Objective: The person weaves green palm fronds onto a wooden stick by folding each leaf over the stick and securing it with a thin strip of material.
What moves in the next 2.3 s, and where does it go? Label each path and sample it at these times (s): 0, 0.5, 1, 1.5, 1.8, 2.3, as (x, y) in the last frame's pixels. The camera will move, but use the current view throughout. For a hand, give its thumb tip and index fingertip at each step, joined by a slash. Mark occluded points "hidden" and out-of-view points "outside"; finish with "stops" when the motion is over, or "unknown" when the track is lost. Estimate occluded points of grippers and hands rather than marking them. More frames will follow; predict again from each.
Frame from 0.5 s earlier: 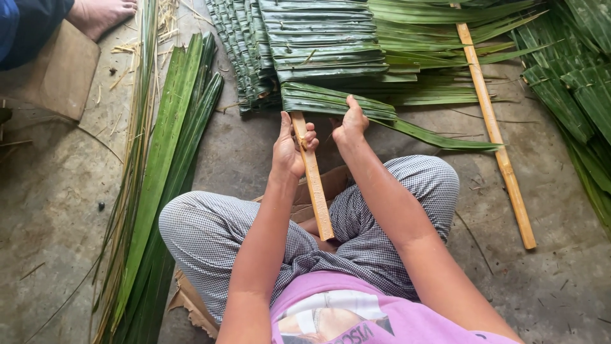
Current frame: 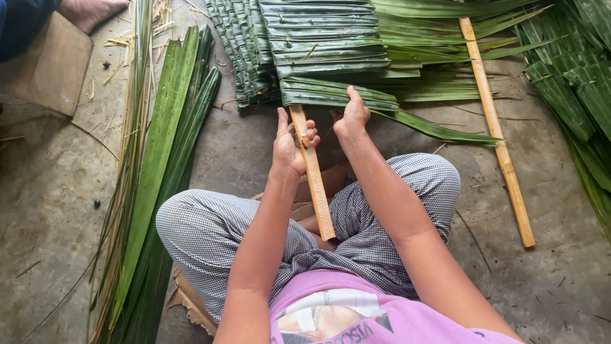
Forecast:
folded green palm leaf: (339, 95) (343, 89) (352, 85) (353, 77) (355, 77) (361, 73)
wooden stick with woven fronds: (311, 168) (311, 163) (314, 160) (317, 156) (318, 157) (324, 157)
left hand: (279, 107)/(301, 119) (286, 95)/(293, 98) (288, 93)/(298, 95) (287, 91)/(299, 94) (289, 92)/(301, 95) (294, 92)/(306, 94)
right hand: (350, 85)/(354, 98) (356, 79)/(357, 93) (353, 77)/(345, 99) (346, 90)/(348, 103) (367, 81)/(369, 85) (352, 87)/(363, 79)

